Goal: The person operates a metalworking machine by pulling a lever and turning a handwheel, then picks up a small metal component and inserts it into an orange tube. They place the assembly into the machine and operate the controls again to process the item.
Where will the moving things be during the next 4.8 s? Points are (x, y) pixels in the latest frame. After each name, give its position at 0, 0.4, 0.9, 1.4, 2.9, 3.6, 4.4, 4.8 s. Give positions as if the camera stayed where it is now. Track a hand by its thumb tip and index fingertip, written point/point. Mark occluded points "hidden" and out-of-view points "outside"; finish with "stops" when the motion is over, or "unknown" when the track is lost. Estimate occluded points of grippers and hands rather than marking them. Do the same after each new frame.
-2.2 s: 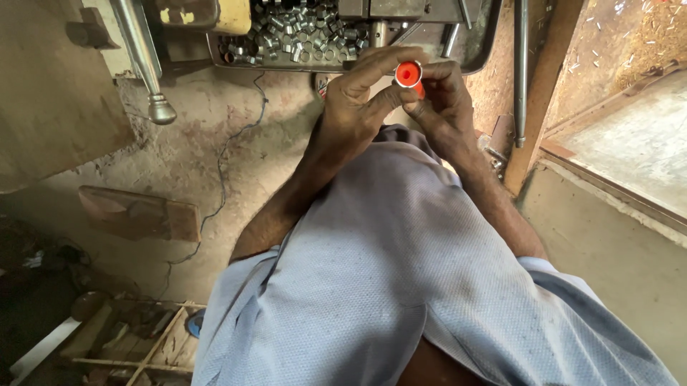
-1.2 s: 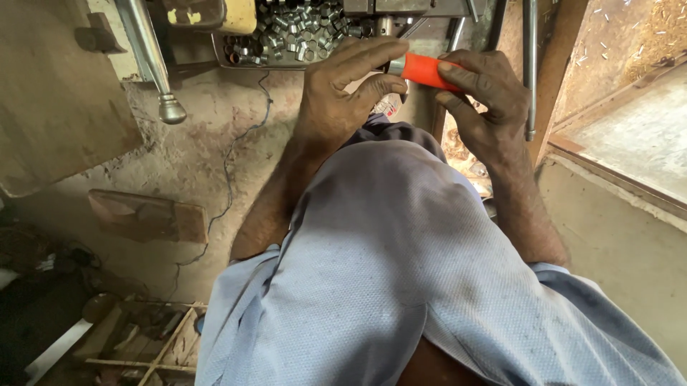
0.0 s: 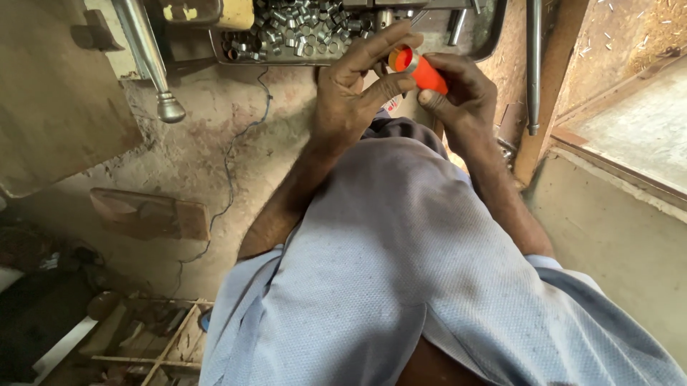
orange plastic tube: (425, 74) (416, 81) (433, 75) (423, 76) (423, 94) (408, 119) (407, 124) (409, 130)
small metal ring: (404, 59) (390, 51) (396, 58) (387, 64) (384, 87) (374, 107) (384, 121) (381, 127)
left hand: (411, 83)/(400, 23) (389, 66)/(392, 27) (404, 81)/(398, 26) (395, 78)/(391, 46) (388, 96)/(399, 72) (376, 111)/(388, 93) (392, 137)/(400, 119) (382, 129)/(379, 115)
right hand: (422, 96)/(431, 62) (404, 101)/(417, 68) (424, 88)/(440, 58) (421, 93)/(432, 69) (417, 112)/(423, 83) (399, 134)/(404, 106) (395, 134)/(407, 109) (400, 143)/(427, 127)

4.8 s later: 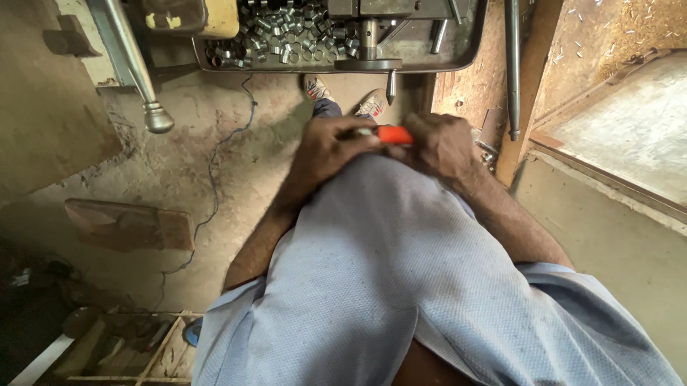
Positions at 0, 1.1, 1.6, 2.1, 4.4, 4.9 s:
long steel lever with knob: (132, 56) (132, 56) outside outside outside outside
left hand: (368, 135)/(365, 121) (227, 99)/(221, 94) (195, 64)/(144, 47) (188, 58)/(131, 40) (186, 52)/(147, 43) (179, 54)/(147, 39)
right hand: (386, 148)/(412, 132) (428, 32)/(445, 2) outside outside unknown

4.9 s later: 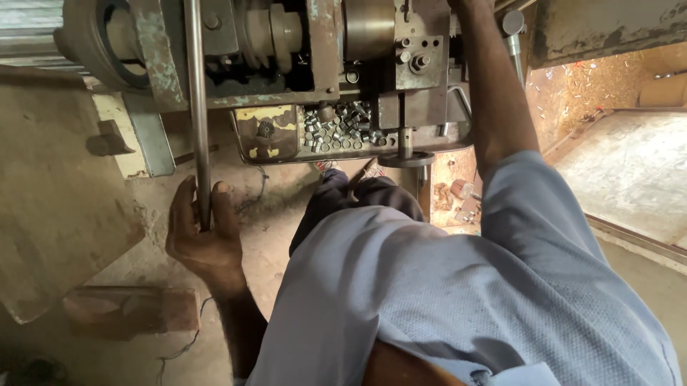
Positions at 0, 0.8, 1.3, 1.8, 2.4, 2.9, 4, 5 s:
long steel lever with knob: (198, 107) (198, 108) (196, 113) (196, 111) (194, 95) (177, 96) (121, 130) (152, 128)
left hand: (215, 186)/(189, 179) (216, 180)/(193, 172) (218, 186)/(198, 180) (217, 187)/(199, 183) (211, 188)/(186, 178) (197, 223)/(123, 224) (72, 261)/(56, 235) (95, 241)/(76, 223)

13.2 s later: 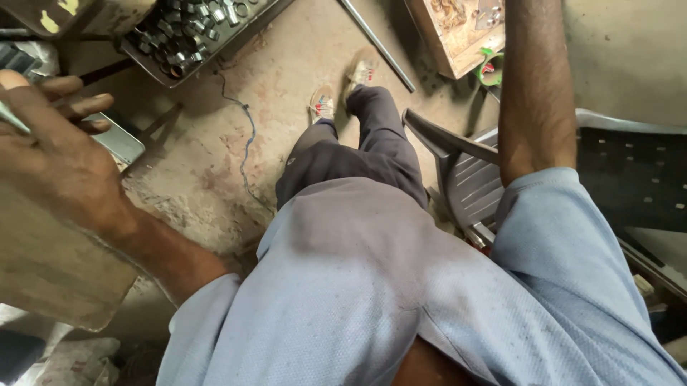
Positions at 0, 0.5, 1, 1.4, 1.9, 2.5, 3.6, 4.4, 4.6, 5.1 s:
long steel lever with knob: (11, 116) (1, 129) (22, 156) outside outside outside outside outside outside outside
dark steel feed lever: (376, 43) (376, 43) outside outside outside outside outside outside stops
left hand: (16, 94)/(62, 90) (11, 110)/(47, 100) (35, 138)/(22, 125) (12, 202)/(34, 184) outside (36, 248)/(43, 229) (30, 334)/(18, 320) (14, 292)/outside (25, 296)/outside (20, 307)/outside

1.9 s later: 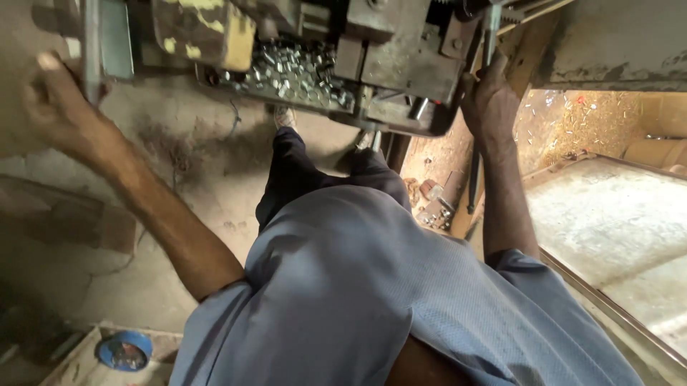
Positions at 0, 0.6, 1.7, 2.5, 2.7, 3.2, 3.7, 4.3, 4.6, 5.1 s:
long steel lever with knob: (91, 48) (107, 40) (75, 72) (89, 52) (87, 48) (77, 38) (85, 39) (93, 43) stops
dark steel feed lever: (482, 107) (487, 35) (489, 40) (518, 102) stops
metal handwheel with crank: (361, 122) (361, 122) (361, 122) (394, 142) (394, 140) (391, 136) (392, 135) (397, 135) stops
left hand: (50, 69)/(70, 72) (117, 175)/(123, 162) outside (38, 180)/outside (34, 184)/outside (16, 189)/outside (37, 188)/outside (43, 187)/(0, 183) (21, 210)/outside (46, 184)/(3, 182)
right hand: (468, 75)/(494, 55) (477, 59)/(498, 59) (482, 58)/(497, 50) (377, 151)/(377, 149) (383, 162)/(380, 164) (395, 160)/(391, 166) (371, 157)/(366, 160) (443, 139)/(415, 157) (447, 138)/(422, 163) (446, 135)/(420, 159)

